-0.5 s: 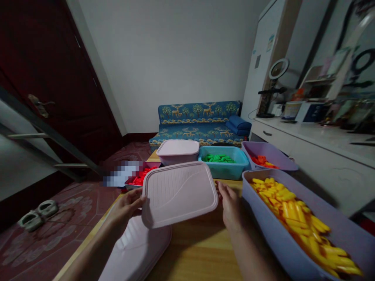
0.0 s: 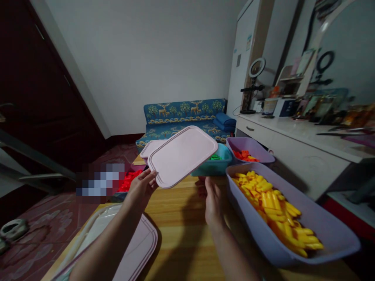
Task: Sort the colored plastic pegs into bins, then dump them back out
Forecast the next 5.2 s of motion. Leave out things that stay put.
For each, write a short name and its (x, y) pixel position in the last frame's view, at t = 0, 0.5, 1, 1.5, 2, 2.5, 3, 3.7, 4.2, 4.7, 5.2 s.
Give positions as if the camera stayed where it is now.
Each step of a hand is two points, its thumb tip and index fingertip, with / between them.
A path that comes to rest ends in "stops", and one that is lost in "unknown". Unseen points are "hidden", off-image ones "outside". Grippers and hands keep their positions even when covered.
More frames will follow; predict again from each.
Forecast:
pale pink lid: (182, 156) (194, 162) (254, 176) (281, 198) (280, 201) (259, 210) (258, 211) (256, 207) (259, 211) (256, 212) (257, 214)
left hand: (159, 173)/(157, 168) (179, 197)/(172, 193) (229, 200)/(230, 202) (267, 201)/(261, 222) (271, 208)/(260, 221) (234, 204)/(227, 210) (233, 213)/(223, 203) (226, 202)/(224, 187) (229, 205)/(227, 194) (229, 207)/(231, 201) (230, 207)/(229, 199)
right hand: (208, 177)/(200, 178) (224, 171)/(217, 167) (275, 154)/(271, 145) (292, 180)/(286, 177) (286, 183)/(282, 179) (278, 199)/(278, 197) (287, 208)/(279, 198) (295, 210)/(299, 217) (288, 209)/(293, 214) (280, 203)/(275, 197) (279, 204)/(273, 198)

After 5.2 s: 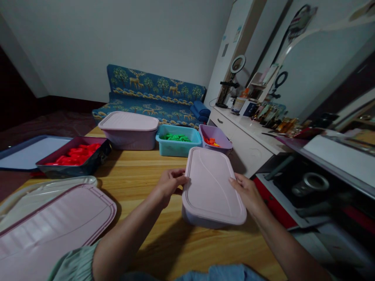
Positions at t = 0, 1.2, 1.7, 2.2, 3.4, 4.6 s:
pink lid: (54, 231) (54, 231) (54, 231) (54, 231) (54, 231) outside
left hand: (193, 180)/(194, 174) (195, 148)/(195, 152) (194, 150)/(194, 147) (203, 176)/(197, 156) (200, 178)/(195, 159) (15, 205)/(35, 192)
right hand: (229, 178)/(226, 174) (224, 155)/(221, 160) (224, 156)/(223, 162) (223, 173)/(227, 164) (220, 184)/(230, 167) (74, 256)/(68, 259)

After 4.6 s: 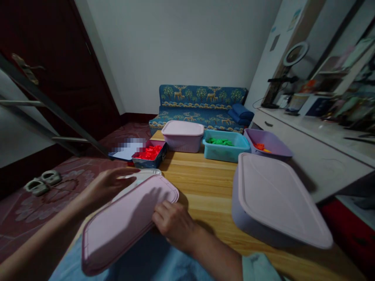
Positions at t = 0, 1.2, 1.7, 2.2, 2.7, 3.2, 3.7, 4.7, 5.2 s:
pink lid: (128, 220) (261, 143) (272, 136) (270, 140) (269, 140) (269, 140) (268, 141) stops
left hand: (140, 178)/(141, 173) (239, 139)/(236, 142) (256, 134)/(255, 132) (256, 139)/(253, 136) (257, 138)/(252, 136) (253, 139)/(251, 137) (250, 138)/(249, 134) stops
right hand: (159, 221)/(157, 222) (279, 144)/(276, 142) (289, 139)/(288, 138) (286, 143)/(284, 143) (283, 142)/(280, 143) (281, 145)/(276, 145) (281, 146)/(274, 144) (268, 131)/(272, 128) (269, 140)/(278, 137)

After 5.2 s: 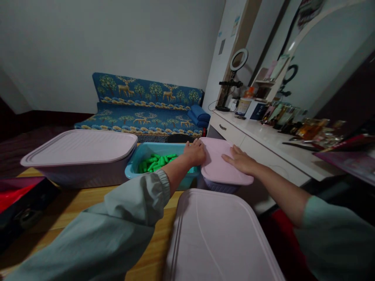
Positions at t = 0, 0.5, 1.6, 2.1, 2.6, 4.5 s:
left hand: (204, 151)/(204, 145) (204, 151)/(204, 147) (215, 163)/(208, 148) (215, 164)/(207, 151) (214, 161)/(207, 147) (207, 161)/(204, 152)
right hand: (222, 153)/(231, 146) (228, 165)/(231, 155) (230, 165)/(234, 155) (224, 161)/(231, 154) (228, 157)/(235, 151) (240, 169)/(241, 172)

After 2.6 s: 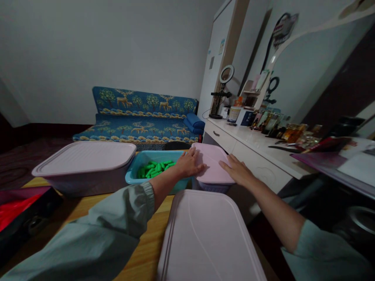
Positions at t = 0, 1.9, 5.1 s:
left hand: (206, 165)/(200, 153) (201, 165)/(198, 158) (188, 147)/(190, 144)
right hand: (219, 161)/(226, 156) (231, 172)/(232, 175) unknown

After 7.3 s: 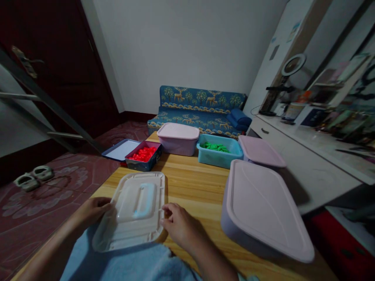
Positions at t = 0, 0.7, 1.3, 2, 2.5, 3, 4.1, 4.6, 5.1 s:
clear lid with blue handle: (135, 209) (179, 202) (176, 203) (147, 198) (135, 188) (156, 167) (186, 171) stops
teal bin of green pegs: (219, 151) (219, 151) (219, 151) (219, 151) (210, 165) (187, 190) stops
purple bin of yellow pegs: (257, 216) (259, 218) (278, 223) (276, 215) stops
right hand: (163, 223)/(162, 209) (206, 201)/(221, 186) (224, 207)/(241, 198) (213, 156)/(212, 154) (200, 170)/(197, 168) (191, 186)/(187, 180) (226, 192)/(211, 175) (216, 174)/(215, 166) (216, 173)/(219, 165)

